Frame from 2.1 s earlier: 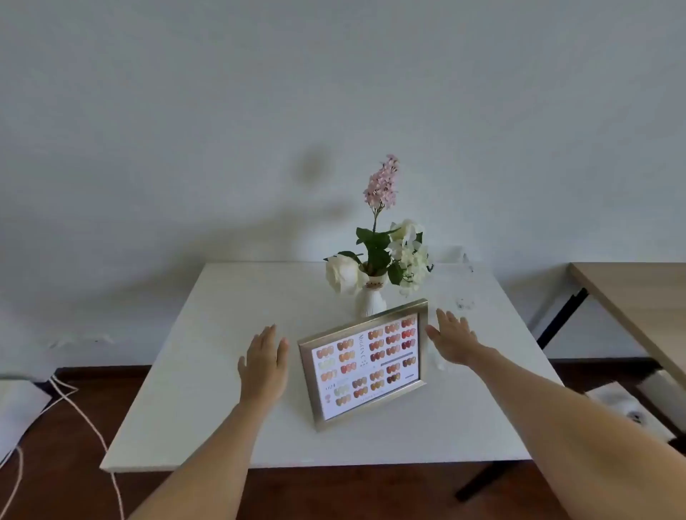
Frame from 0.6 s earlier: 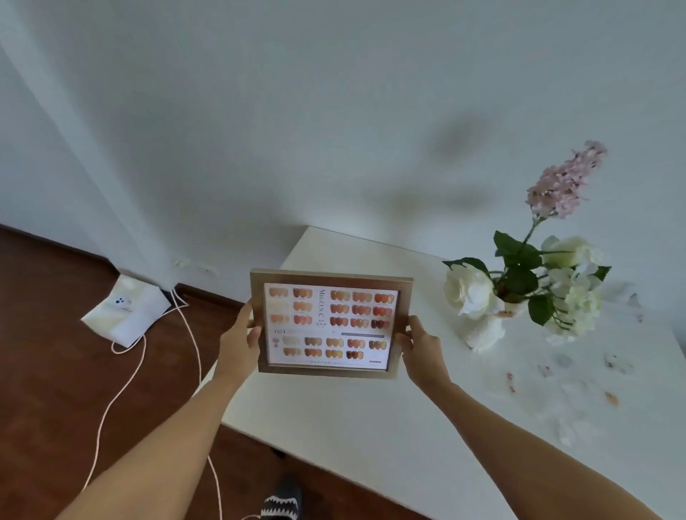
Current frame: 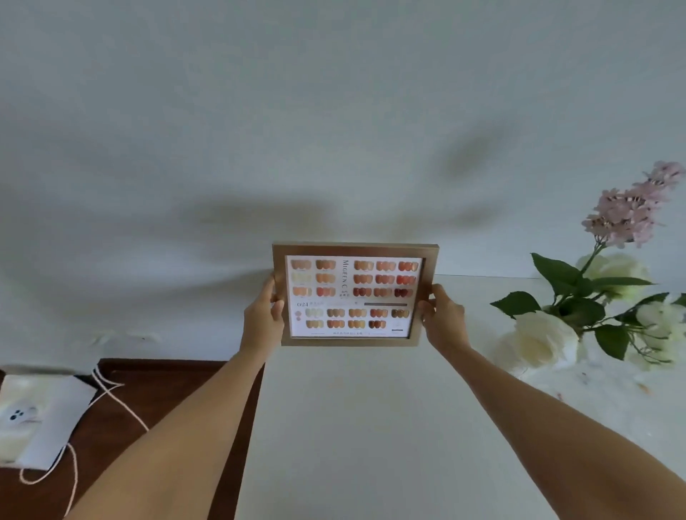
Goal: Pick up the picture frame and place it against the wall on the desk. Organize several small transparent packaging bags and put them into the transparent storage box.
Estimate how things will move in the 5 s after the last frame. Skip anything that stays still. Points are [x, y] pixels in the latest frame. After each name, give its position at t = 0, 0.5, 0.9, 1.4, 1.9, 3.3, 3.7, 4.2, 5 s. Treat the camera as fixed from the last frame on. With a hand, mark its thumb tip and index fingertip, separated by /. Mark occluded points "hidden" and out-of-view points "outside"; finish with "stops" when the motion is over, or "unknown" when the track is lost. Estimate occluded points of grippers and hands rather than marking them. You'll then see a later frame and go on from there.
framed nail color chart: [353, 295] [348, 257] [342, 249] [343, 247] [358, 255] stops
small clear bag of pale pieces: hidden hidden hidden hidden hidden [642, 426] [642, 426] [656, 399] [643, 256]
small clear bag of dark beads: [635, 348] [635, 348] [635, 348] [635, 348] [635, 348] [635, 348] [635, 348] [635, 348] [650, 319]
left hand: [284, 297]/[279, 272] [287, 260]/[286, 243] [284, 255]/[282, 240] [286, 251]/[284, 238] [296, 262]/[281, 245] [650, 452]/[614, 404] [640, 455]/[619, 407] [620, 396]/[623, 395] [615, 263]/[614, 254]
right hand: [426, 298]/[421, 291] [409, 262]/[406, 260] [400, 253]/[398, 252] [399, 251]/[398, 252] [406, 266]/[418, 259] outside outside [656, 356]/[643, 334] [679, 318]/[669, 317]

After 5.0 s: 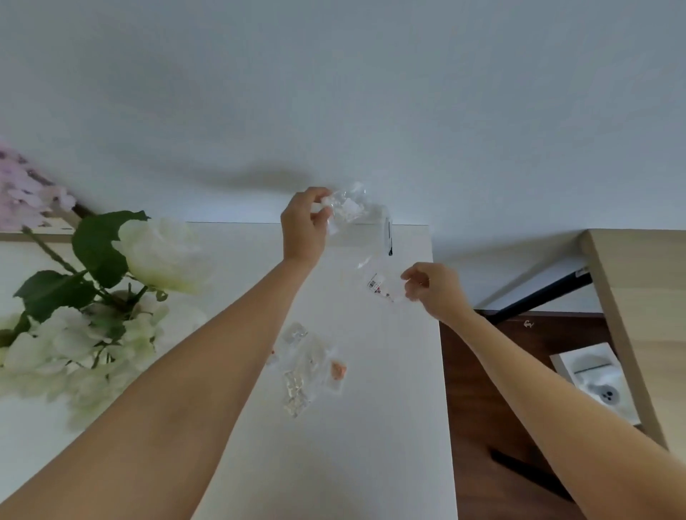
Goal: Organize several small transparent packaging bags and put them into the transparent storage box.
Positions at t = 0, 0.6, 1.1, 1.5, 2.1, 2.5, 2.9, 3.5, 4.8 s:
small clear bag of pale pieces: [346, 204] [362, 231] hidden hidden hidden hidden hidden hidden hidden
small clear bag of dark beads: [381, 285] [380, 207] [355, 242] [355, 242] [355, 242] [355, 242] [355, 242] hidden hidden
small clear bag of red beads: [272, 354] [272, 354] [272, 354] [272, 354] [270, 367] [287, 295] [333, 212] [353, 239] hidden
small transparent bag: [312, 361] [312, 361] [312, 361] [318, 357] [328, 351] [363, 244] [372, 221] hidden hidden
small clear bag of orange pieces: [338, 372] [338, 372] [338, 372] [338, 372] [338, 372] [338, 372] [338, 372] [338, 372] [328, 362]
small clear bag of red pieces: [272, 356] [272, 356] [272, 356] [272, 356] hidden hidden hidden hidden [233, 382]
left hand: [323, 212]/[327, 198] [339, 223]/[348, 214] [289, 296]/[294, 274] [276, 357]/[266, 330] [272, 368]/[249, 346] [260, 288]/[270, 280] [319, 220]/[317, 220] [325, 244]/[310, 225] [225, 397]/[200, 365]
right hand: [416, 284]/[406, 282] [410, 210]/[403, 207] [374, 223]/[376, 204] [314, 360]/[332, 325] [345, 350]/[332, 330] [377, 260]/[370, 263] [396, 223]/[393, 219] [384, 251]/[382, 242] [329, 360]/[324, 357]

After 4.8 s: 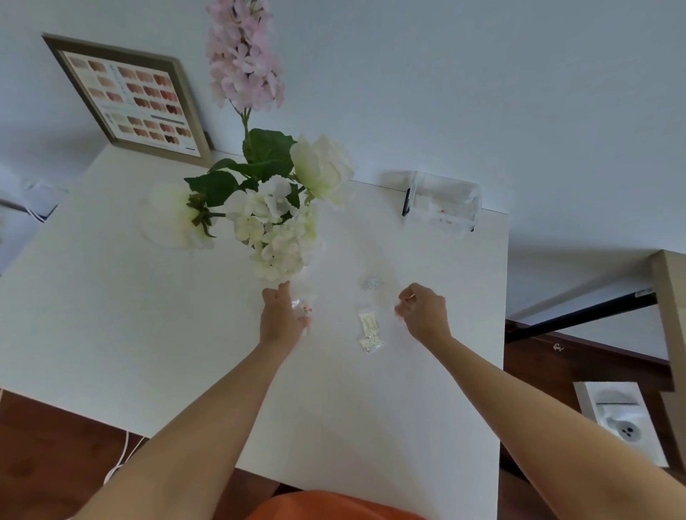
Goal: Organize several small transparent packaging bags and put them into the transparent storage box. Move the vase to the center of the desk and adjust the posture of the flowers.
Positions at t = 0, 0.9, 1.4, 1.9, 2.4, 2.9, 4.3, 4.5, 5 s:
small clear bag of orange pieces: [402, 309] [386, 289] [415, 304] [373, 355] [380, 350] [474, 230] [443, 210] stops
small clear bag of red pieces: [303, 313] [368, 324] [376, 314] [347, 301] [366, 286] [431, 198] hidden hidden hidden
small clear bag of silver-blue pieces: [371, 284] [371, 284] [416, 296] [375, 343] [383, 341] [484, 225] hidden hidden hidden
small clear bag of white pearls: [369, 331] [369, 331] [369, 331] [373, 352] [378, 353] [475, 224] hidden hidden hidden
left hand: [308, 316]/[290, 285] [370, 326]/[368, 298] [371, 326]/[365, 314] [336, 291]/[337, 295] [356, 284]/[354, 286] [417, 196]/[418, 203] [418, 193]/[410, 173] [411, 208]/[401, 189] [320, 288]/[314, 270]
right hand: [405, 307]/[401, 303] [386, 282]/[389, 279] [419, 302]/[420, 297] [375, 353]/[375, 338] [394, 342]/[388, 341] [478, 224]/[480, 227] [476, 202]/[490, 186] [472, 206]/[486, 188] [389, 262]/[405, 239]

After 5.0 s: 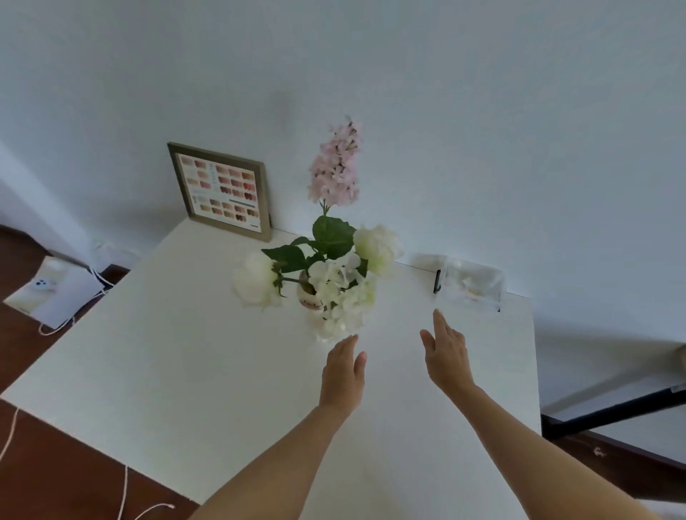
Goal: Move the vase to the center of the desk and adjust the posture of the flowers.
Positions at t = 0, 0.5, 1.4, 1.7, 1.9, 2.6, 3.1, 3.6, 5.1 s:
white vase with flowers: [322, 279] [322, 279] [333, 266] [340, 252] [343, 245] [348, 239] [337, 226] [329, 215] [335, 213]
left hand: [362, 351]/[356, 335] [289, 336]/[285, 319] [324, 295]/[316, 290] [331, 279]/[323, 274] [333, 271]/[325, 266] [336, 259]/[325, 251] [274, 225]/[272, 221] [293, 200]/[289, 188] [356, 159]/[343, 138]
right hand: [425, 332]/[438, 313] [333, 352]/[347, 342] [336, 301]/[356, 299] [343, 285]/[358, 284] [345, 276]/[363, 274] [345, 266]/[365, 265] [398, 243]/[395, 244] [332, 210]/[353, 200] [372, 184]/[401, 182]

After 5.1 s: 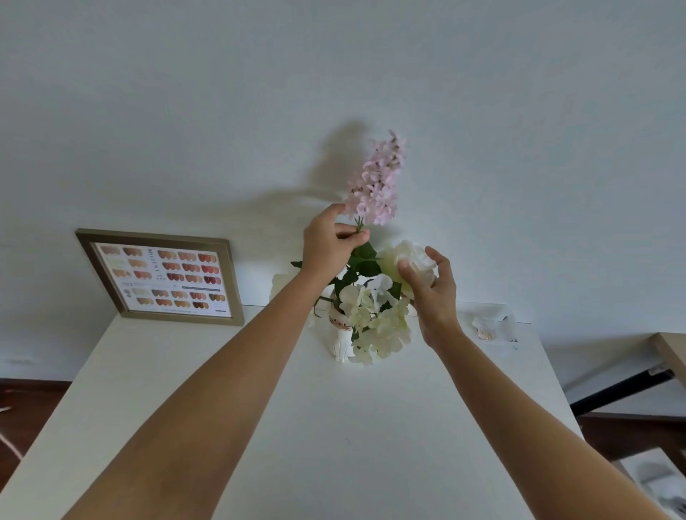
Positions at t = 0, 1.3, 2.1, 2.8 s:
left hand: [371, 233]/[343, 206] [305, 271]/[279, 241] [309, 275]/[299, 270] [290, 281]/[279, 278]
right hand: [398, 261]/[421, 248] [426, 264]/[434, 255] [398, 290]/[426, 271] [420, 288]/[436, 277]

